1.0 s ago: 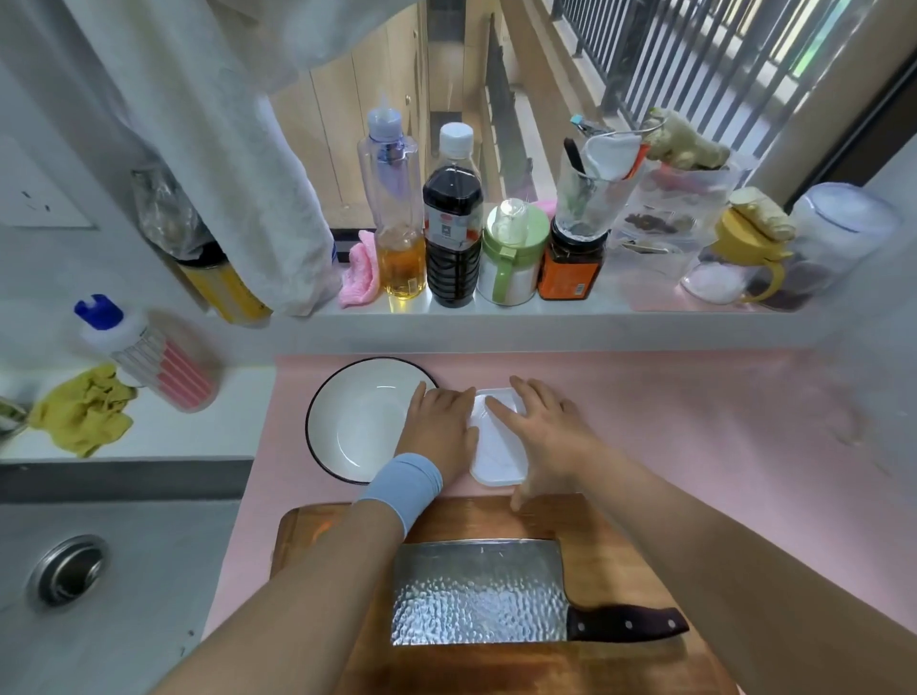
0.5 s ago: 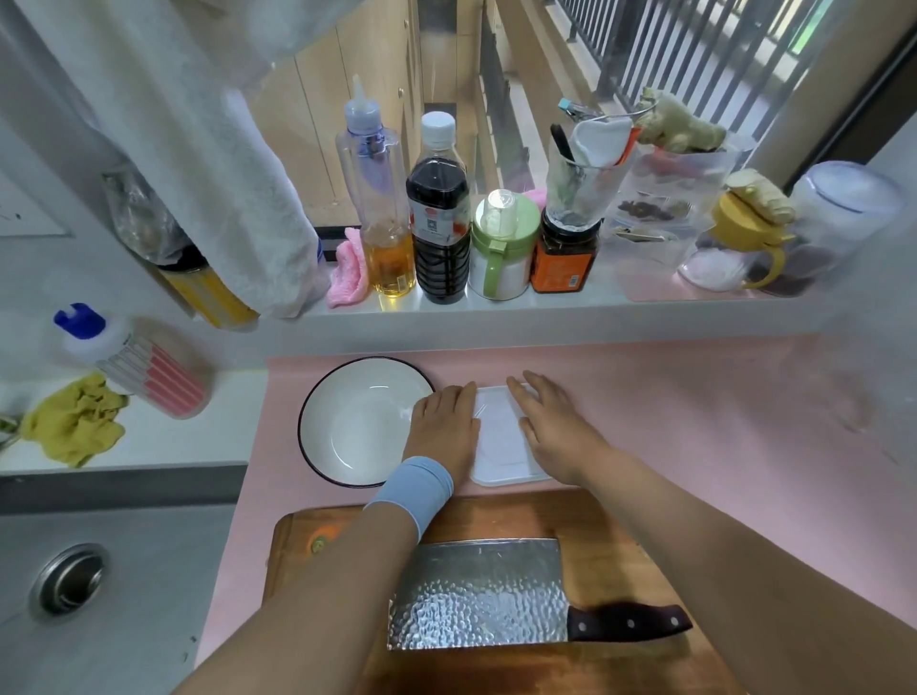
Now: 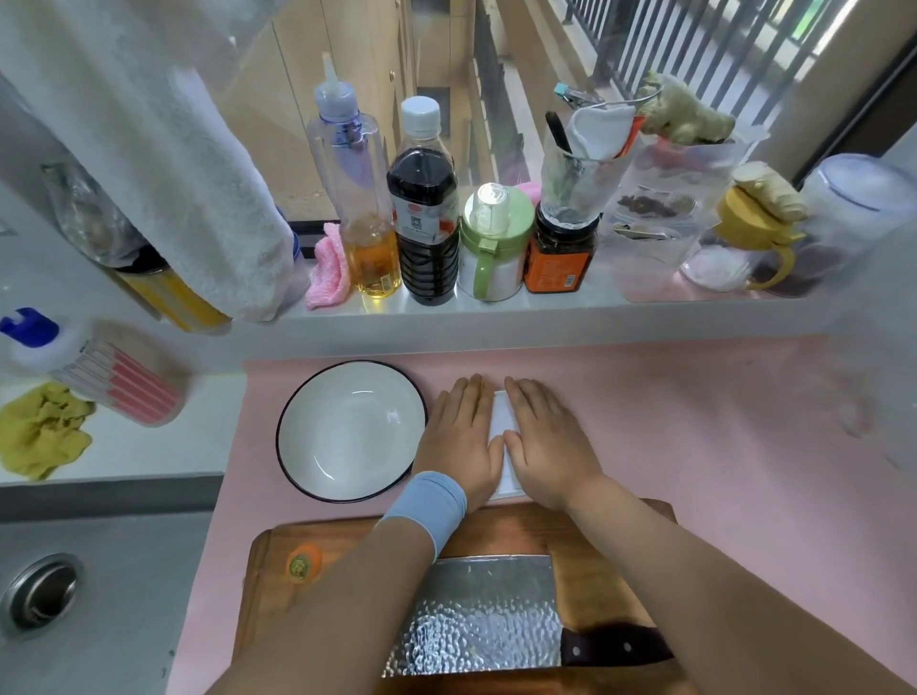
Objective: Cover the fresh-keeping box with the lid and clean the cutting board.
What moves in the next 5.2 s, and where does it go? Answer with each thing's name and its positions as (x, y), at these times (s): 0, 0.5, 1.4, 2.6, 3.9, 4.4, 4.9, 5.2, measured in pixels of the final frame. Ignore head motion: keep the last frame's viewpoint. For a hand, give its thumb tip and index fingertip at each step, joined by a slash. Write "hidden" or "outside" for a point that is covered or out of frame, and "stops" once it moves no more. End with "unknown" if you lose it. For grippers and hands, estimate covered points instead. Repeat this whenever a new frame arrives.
white plastic box lid: (503, 441) (503, 440) (503, 447) (520, 398) stops
steel cleaver with dark handle: (510, 619) (510, 619) (510, 619) (510, 619) outside outside outside outside
carrot end piece: (302, 565) (302, 565) (302, 565) (302, 565) (302, 565) (427, 663) hidden hidden
left hand: (500, 430)/(485, 380) (494, 428)/(490, 379) (488, 461)/(473, 401) (362, 499)/(381, 478) outside/(335, 628) outside/(358, 637) outside/(472, 689) outside
right hand: (511, 425)/(513, 379) (506, 424)/(512, 378) (521, 448)/(542, 397) (541, 513)/(528, 505) outside outside outside outside

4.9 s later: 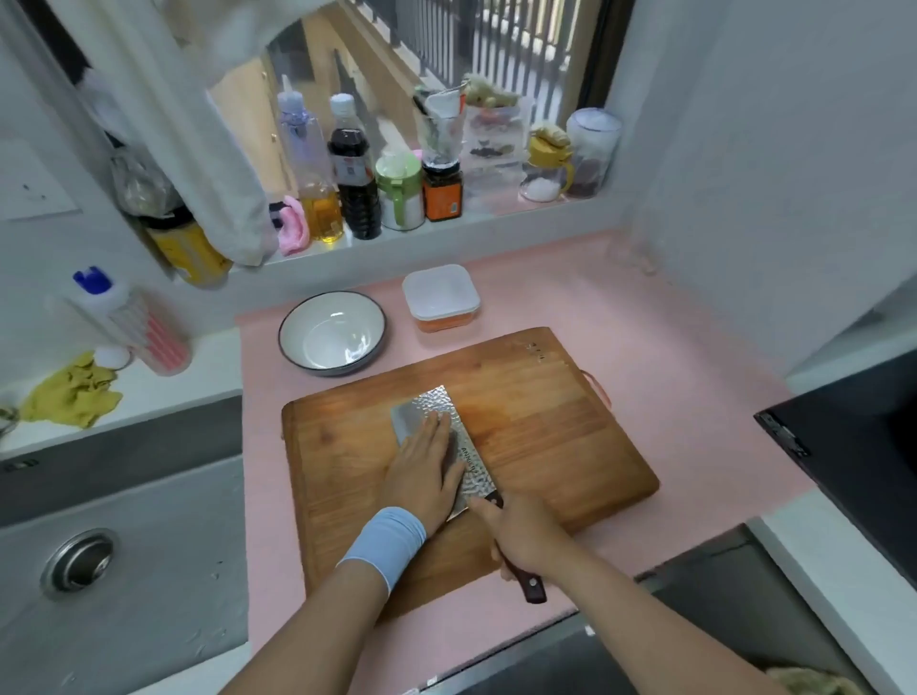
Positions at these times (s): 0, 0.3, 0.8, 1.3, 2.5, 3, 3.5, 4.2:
steel cleaver with dark handle: (466, 470) (639, 532) outside outside outside outside outside (735, 553)
left hand: (460, 454)/(443, 406) (637, 517)/(629, 459) outside outside outside outside outside (636, 540)/(644, 530)
right hand: (472, 497)/(483, 531) (661, 571)/(686, 613) outside outside outside outside outside (795, 593)/(808, 584)

